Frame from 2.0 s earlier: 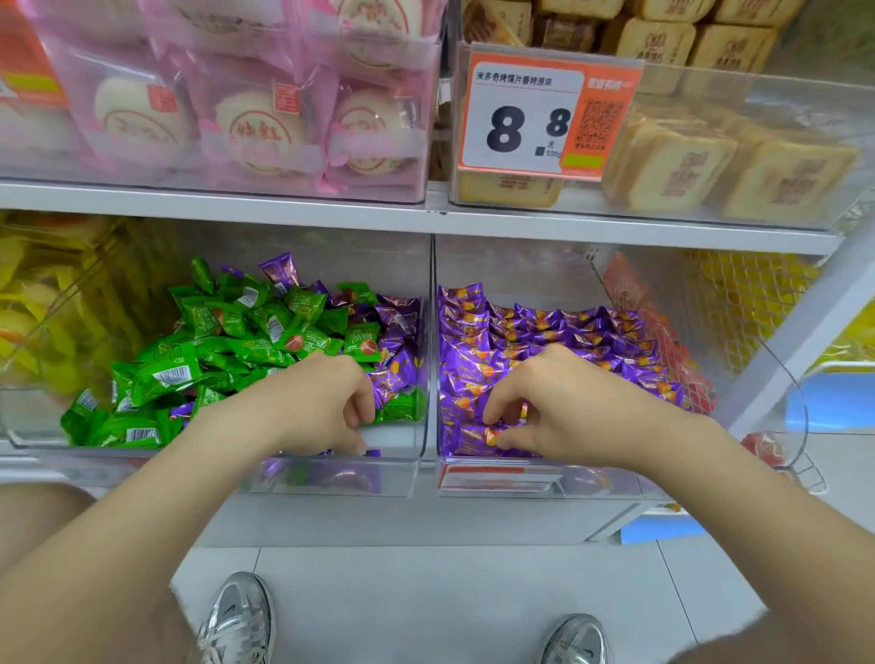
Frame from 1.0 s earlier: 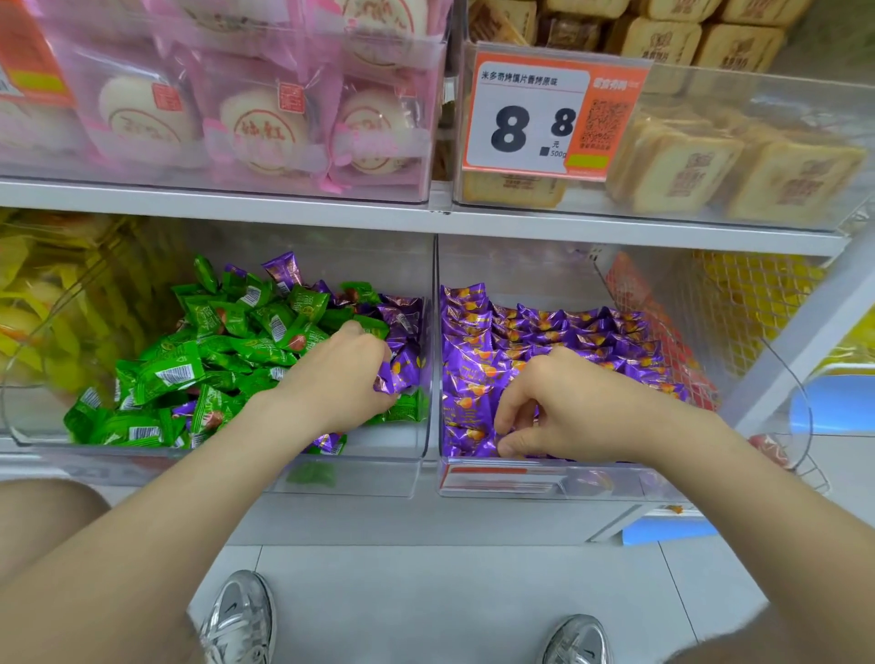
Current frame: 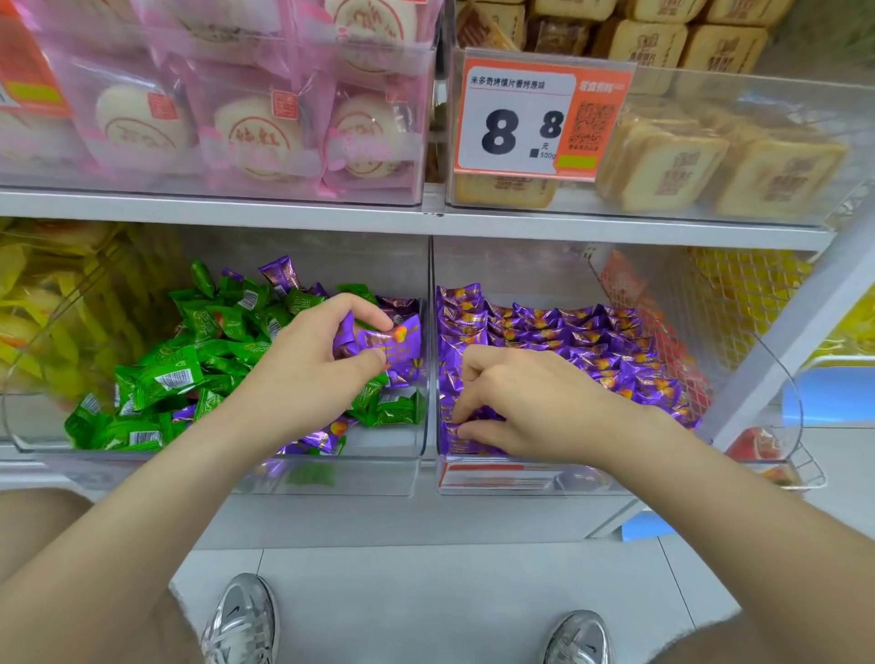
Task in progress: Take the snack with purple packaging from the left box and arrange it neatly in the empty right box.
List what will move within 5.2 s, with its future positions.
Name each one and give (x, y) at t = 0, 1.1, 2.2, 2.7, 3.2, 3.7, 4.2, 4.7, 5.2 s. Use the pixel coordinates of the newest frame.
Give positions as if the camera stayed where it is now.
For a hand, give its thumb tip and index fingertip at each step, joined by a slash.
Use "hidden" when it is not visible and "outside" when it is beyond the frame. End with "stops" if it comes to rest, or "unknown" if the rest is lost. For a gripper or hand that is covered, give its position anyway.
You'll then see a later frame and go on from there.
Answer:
purple snack packet: (383, 340) (463, 372) (516, 432) (495, 432) (485, 434) (477, 434) (478, 439) (471, 436) (471, 436)
purple snack packet: (355, 338) hidden hidden hidden hidden hidden hidden (487, 354) (467, 324)
left hand: (379, 353)/(389, 331) (500, 403)/(455, 389) (493, 406)/(477, 389) (456, 386)/(466, 369) (461, 400)/(463, 369) (456, 399)/(483, 388) (458, 390)/(463, 377) (496, 358)/(502, 356) (463, 333)/(498, 309)
right hand: (452, 425)/(447, 422) (541, 412)/(542, 407) (547, 440)/(541, 415) (500, 445)/(501, 427) (511, 446)/(509, 435) (509, 438)/(499, 441) (506, 445)/(499, 432) (505, 434)/(508, 415) (500, 448)/(499, 431)

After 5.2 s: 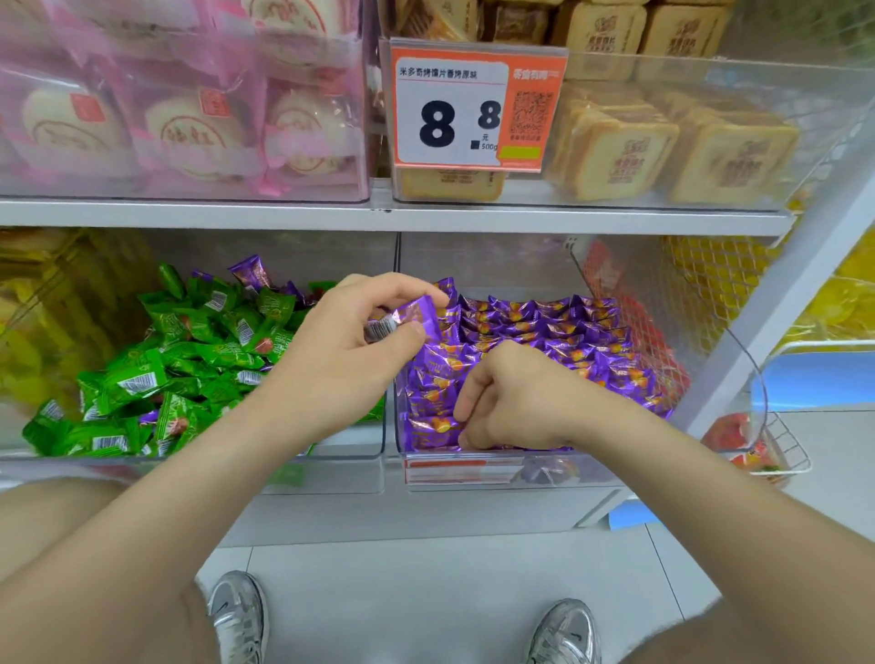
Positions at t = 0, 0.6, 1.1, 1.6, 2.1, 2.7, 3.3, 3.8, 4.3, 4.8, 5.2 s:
purple snack packet: (406, 322) (473, 319) (479, 323) (483, 294) stops
purple snack packet: hidden hidden hidden hidden hidden hidden hidden hidden (326, 373) (307, 323) (352, 297)
purple snack packet: hidden hidden hidden hidden hidden hidden hidden (296, 328) (280, 323) (257, 316) (293, 307)
purple snack packet: (249, 272) (249, 272) (249, 272) (249, 272) (249, 272) hidden hidden hidden hidden (219, 314) (230, 301)
left hand: (418, 329)/(451, 304) (495, 362)/(470, 312) (460, 312)/(454, 301) (415, 315)/(397, 265) (416, 305)/(410, 271) (266, 301)/(259, 304) (303, 330)/(290, 291) (299, 355)/(313, 302) (299, 392)/(316, 331) (289, 341)/(288, 326) (319, 319)/(319, 288)
right hand: (465, 444)/(464, 426) (494, 320)/(484, 336) (491, 341)/(493, 328) (499, 292)/(489, 284) (501, 294)/(502, 272) (340, 372)/(336, 370) (326, 329)/(322, 337) (327, 325)/(320, 332) (325, 327)/(322, 335) (285, 357)/(268, 304) (344, 307)/(353, 282)

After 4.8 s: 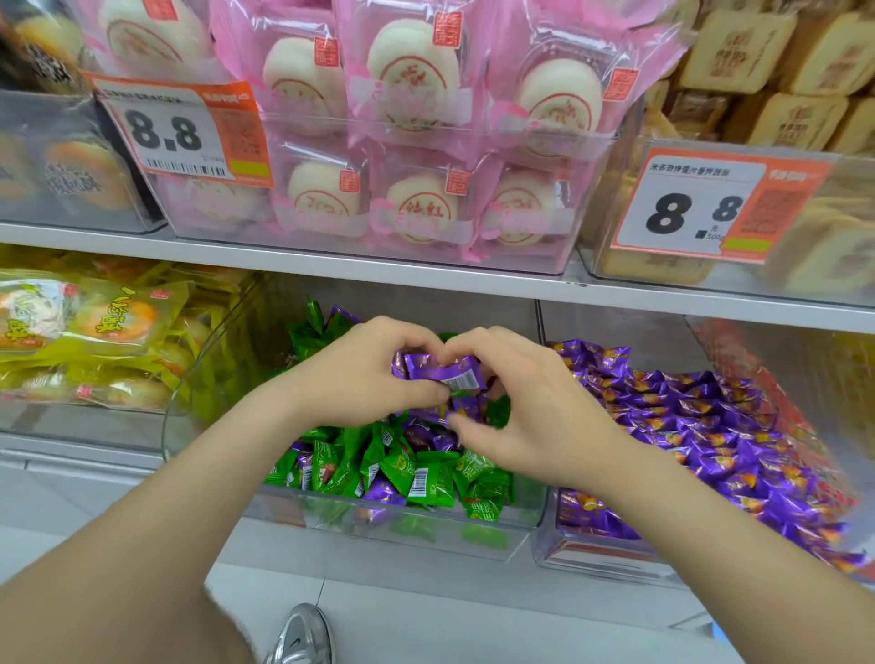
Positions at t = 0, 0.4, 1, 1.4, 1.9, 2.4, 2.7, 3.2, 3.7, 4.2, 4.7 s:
purple snack packet: (455, 375) (518, 359) (663, 365) (625, 361) (608, 366) (612, 361) stops
purple snack packet: (421, 367) (477, 368) (554, 367) (560, 368) (563, 369) (599, 355) (653, 376) (613, 383) hidden hidden hidden
purple snack packet: (402, 366) (434, 361) (507, 372) (509, 375) (508, 374) (539, 354) (521, 357) (533, 361) (590, 377) (629, 381) (624, 386)
left hand: (447, 395)/(449, 379) (507, 385)/(498, 351) (561, 354)/(539, 333) (563, 349)/(561, 345) (563, 352)/(561, 347) (617, 374)/(603, 333) (533, 359)/(551, 324) (556, 370)/(544, 329) (624, 406)/(610, 355) (635, 386)/(625, 395) (564, 386)/(564, 354)
right hand: (452, 413)/(444, 359) (528, 374)/(538, 350) (680, 366)/(676, 379) (638, 363)/(642, 356) (631, 376)/(615, 354) (633, 363)/(616, 348) (657, 376)/(659, 369) (620, 385)/(618, 373) (632, 371)/(612, 359) (644, 396)/(633, 379) (644, 392)/(641, 380)

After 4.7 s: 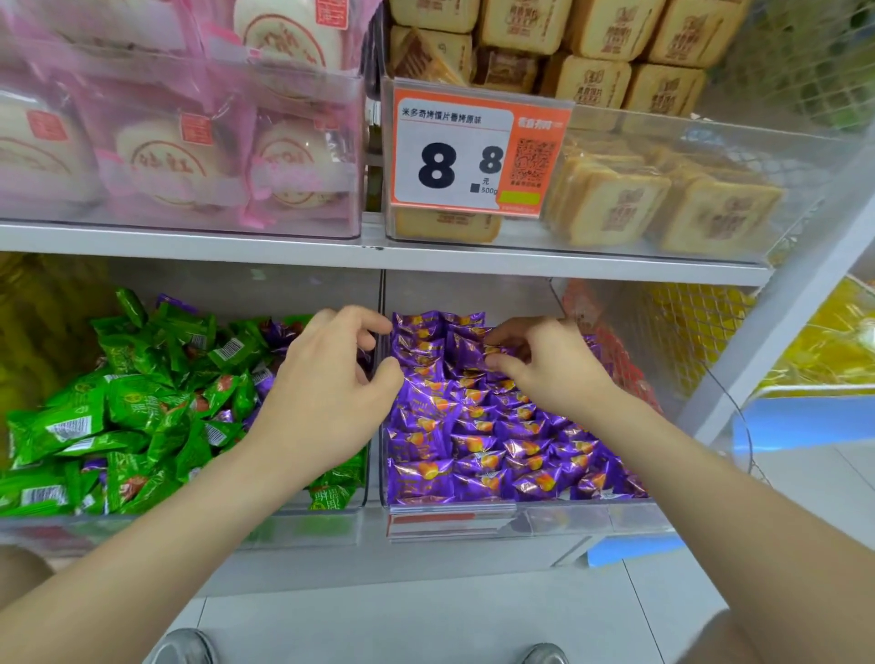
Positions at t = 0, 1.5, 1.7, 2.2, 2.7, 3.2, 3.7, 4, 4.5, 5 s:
bunch of green snack packets: hidden (247, 450) (237, 418) (207, 370) (179, 325) stops
purple snack packet: hidden hidden (263, 483) (263, 483) (267, 471) (278, 473) (245, 370) (251, 383) (297, 332) (277, 369)
purple snack packet: hidden hidden (220, 487) (220, 487) (237, 446) (243, 453) (226, 337) (227, 299) (251, 356) (244, 320)
left hand: (392, 357)/(393, 324) (228, 495)/(248, 438) (225, 445)/(232, 414) (195, 382)/(226, 351) (232, 512)/(193, 455) (224, 492)/(232, 443) (220, 374)/(253, 339) (233, 308)/(295, 356) (249, 373)/(221, 405) (249, 396)/(283, 364)
right hand: (489, 355)/(488, 345) (248, 490)/(263, 442) (270, 442)/(267, 412) (291, 444)/(285, 412) (281, 506)/(266, 428) (296, 484)/(265, 438) (220, 392)/(233, 371) (228, 397)/(228, 373) (279, 345)/(282, 316) (267, 398)/(261, 349)

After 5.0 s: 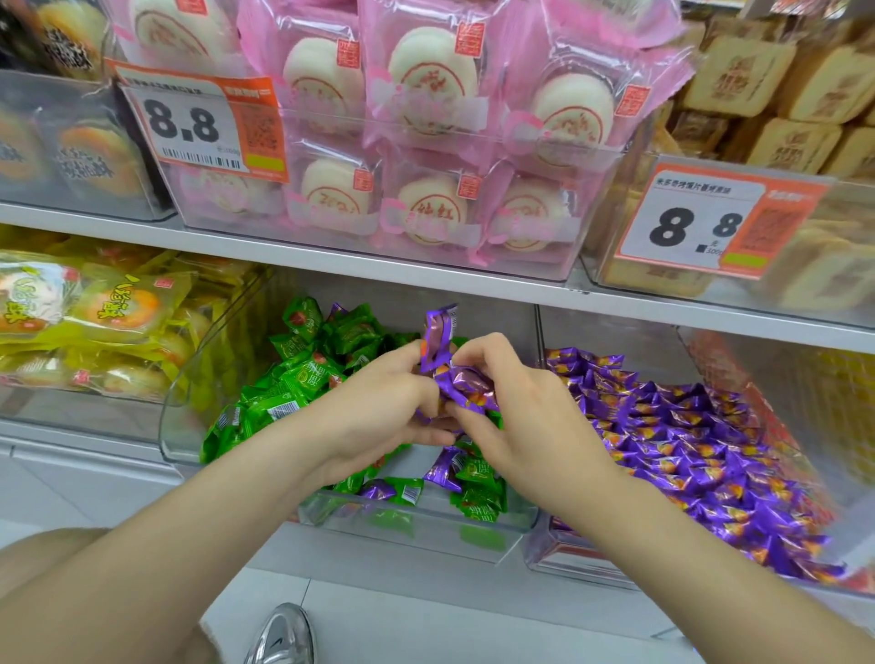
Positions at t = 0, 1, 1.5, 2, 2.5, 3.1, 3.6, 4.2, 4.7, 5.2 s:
purple snack packet: (469, 387) (485, 401) (554, 374) (655, 383) (627, 415) (618, 412) hidden hidden hidden hidden
purple snack packet: (437, 340) (454, 390) (496, 358) (577, 387) (577, 372) (592, 397) (648, 426) (669, 419) (626, 431) (620, 434)
purple snack packet: hidden hidden (464, 366) (532, 368) (537, 356) (548, 366) (615, 419) (577, 390) (558, 390) (581, 402)
left hand: (437, 408)/(467, 383) (471, 363)/(486, 363) (489, 349)/(504, 357) (574, 380)/(544, 343) (576, 366)/(545, 337) (587, 381)/(572, 338) (658, 478)/(642, 408) (615, 407)/(604, 379) (597, 393)/(572, 383) (620, 421)/(585, 387)
right hand: (455, 412)/(459, 369) (462, 420)/(487, 391) (527, 383)/(522, 354) (660, 391)/(653, 369) (622, 426)/(620, 399) (645, 392)/(629, 376) (656, 402)/(656, 392) (664, 406)/(670, 406) (634, 433)/(627, 424) (642, 419)/(627, 410)

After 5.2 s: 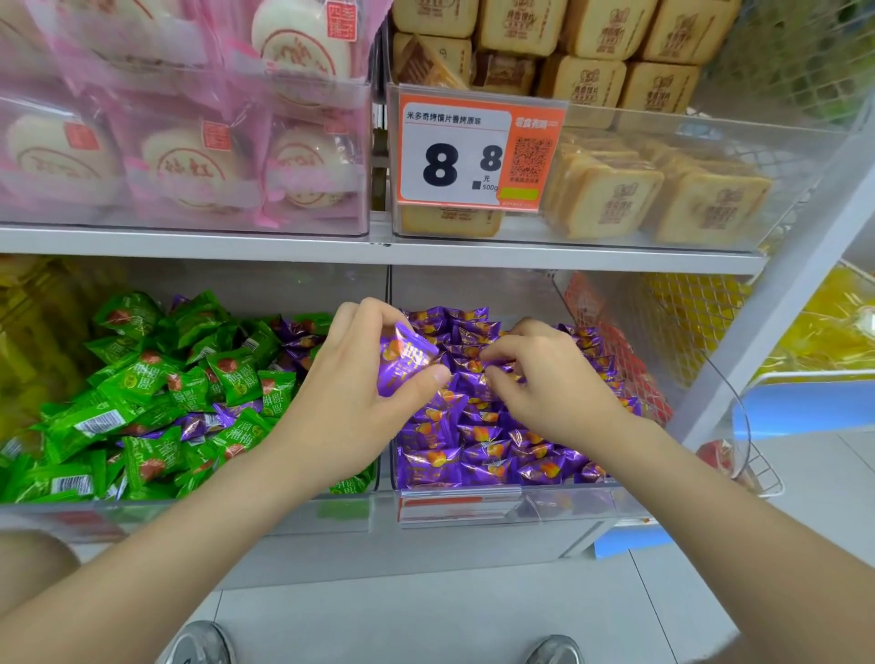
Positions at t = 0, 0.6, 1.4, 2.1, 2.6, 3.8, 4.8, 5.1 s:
purple snack packet: (406, 357) (468, 371) (489, 393) hidden hidden hidden hidden hidden
purple snack packet: hidden (397, 340) (410, 343) (454, 380) (484, 388) hidden hidden hidden
purple snack packet: hidden hidden hidden hidden hidden hidden (249, 462) (244, 421)
purple snack packet: (235, 413) (235, 413) (235, 413) (235, 413) (235, 413) (235, 413) (216, 474) (202, 437)
left hand: (443, 370)/(410, 341) (469, 385)/(453, 343) (402, 361)/(432, 324) (464, 405)/(473, 338) (416, 375)/(404, 334) (381, 349)/(394, 333) (227, 496)/(236, 465) (213, 454)/(196, 451)
right hand: (491, 364)/(480, 359) (485, 348)/(480, 344) (500, 397)/(490, 376) (474, 366)/(464, 351) (498, 414)/(502, 412) (459, 389)/(435, 374) (287, 467)/(289, 433) (286, 434)/(276, 425)

